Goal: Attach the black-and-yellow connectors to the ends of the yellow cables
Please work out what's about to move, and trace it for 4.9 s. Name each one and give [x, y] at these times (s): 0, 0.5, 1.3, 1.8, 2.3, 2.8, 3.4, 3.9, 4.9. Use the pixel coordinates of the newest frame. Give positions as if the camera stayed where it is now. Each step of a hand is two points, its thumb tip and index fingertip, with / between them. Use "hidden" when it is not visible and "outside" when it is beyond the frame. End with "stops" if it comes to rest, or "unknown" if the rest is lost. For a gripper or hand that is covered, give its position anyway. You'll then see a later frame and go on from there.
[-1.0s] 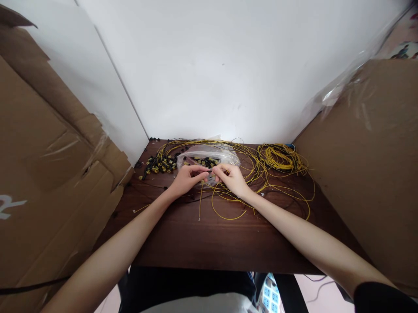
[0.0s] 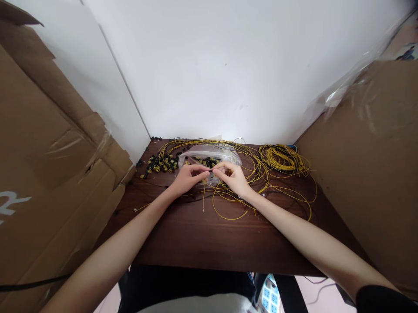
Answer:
left hand: [211, 174]/[213, 172] [210, 173]/[212, 172] [211, 173]/[213, 174] [212, 175]/[212, 175] [213, 176]/[211, 175] [213, 181]/[211, 179] [214, 186]/[211, 182] [213, 179]/[209, 188] [213, 182]/[213, 183]
right hand: [213, 171]/[213, 172] [217, 167]/[217, 168] [216, 167]/[218, 170] [215, 170]/[214, 172] [221, 163]/[222, 166] [215, 170]/[216, 173] [213, 172]/[214, 175] [214, 171]/[215, 176] [217, 167]/[219, 170]

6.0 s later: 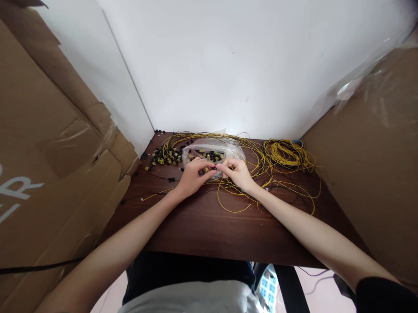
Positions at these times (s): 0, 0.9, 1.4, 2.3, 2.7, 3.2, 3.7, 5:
left hand: [217, 172]/[216, 169] [217, 171]/[216, 169] [216, 170]/[217, 166] [215, 169]/[215, 165] [212, 164]/[213, 157] [212, 163]/[212, 159] [216, 168]/[217, 164] [217, 171]/[216, 166]
right hand: [217, 166]/[222, 174] [219, 163]/[221, 172] [220, 161]/[222, 172] [224, 158]/[226, 169] [218, 165]/[222, 176] [216, 168]/[214, 167] [216, 167]/[217, 168] [217, 169]/[217, 169]

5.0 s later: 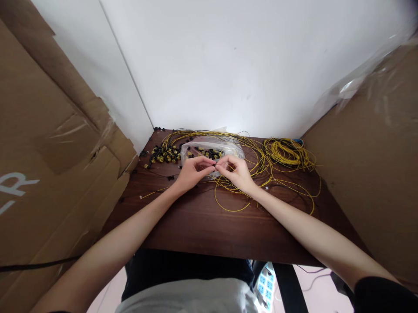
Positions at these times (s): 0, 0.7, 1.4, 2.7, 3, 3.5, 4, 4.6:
left hand: [217, 169]/[216, 164] [212, 162]/[213, 156] [213, 164]/[213, 158] [213, 166]/[213, 162] [212, 166]/[213, 162] [213, 166]/[213, 162] [214, 166]/[213, 164] [215, 167]/[215, 167]
right hand: [217, 167]/[217, 167] [222, 162]/[217, 154] [218, 167]/[215, 168] [217, 166]/[214, 165] [218, 166]/[213, 162] [218, 166]/[212, 163] stops

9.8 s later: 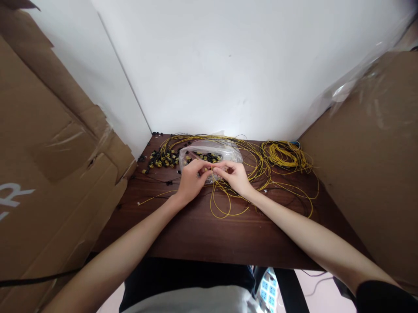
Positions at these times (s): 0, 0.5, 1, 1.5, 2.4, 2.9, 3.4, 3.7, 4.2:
single yellow cable: [214, 190] [216, 187] [218, 187] [218, 187] [216, 189] [217, 189] [254, 119] [325, 135] [262, 112]
black-and-yellow connector: [211, 168] [210, 168] [209, 169] [209, 169] [210, 164] [210, 164] [173, 147] [160, 148] [158, 152]
left hand: [212, 171]/[213, 168] [211, 171]/[215, 166] [213, 173]/[211, 169] [212, 171]/[209, 167] [208, 167]/[212, 162] [208, 167]/[213, 162] [173, 148]/[175, 145] [161, 147]/[160, 145] [159, 148]/[157, 151]
right hand: [214, 170]/[211, 168] [224, 160]/[218, 160] [228, 158]/[223, 159] [229, 158]/[220, 164] [214, 170]/[213, 174] [212, 169]/[211, 174] [277, 107]/[265, 127] [390, 55]/[378, 81] [280, 116]/[279, 117]

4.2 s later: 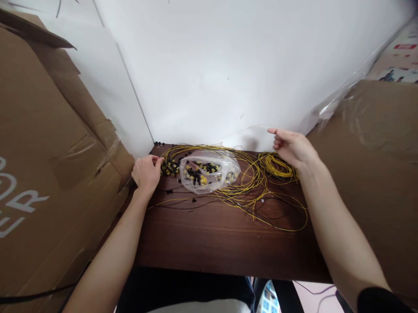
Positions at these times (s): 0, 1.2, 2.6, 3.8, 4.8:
single yellow cable: [258, 127] [241, 151] hidden hidden hidden
bundle of yellow and black cables with connectors: [207, 147] [207, 147] [207, 144] [203, 142] [201, 122]
left hand: [162, 158]/[159, 160] [165, 161]/[162, 159] [182, 152]/[180, 151] [187, 150]/[188, 145] [187, 127]/[190, 137]
right hand: [274, 131]/[273, 132] [257, 153]/[253, 155] [216, 166]/[211, 166] [192, 148]/[192, 149] [195, 124]/[202, 133]

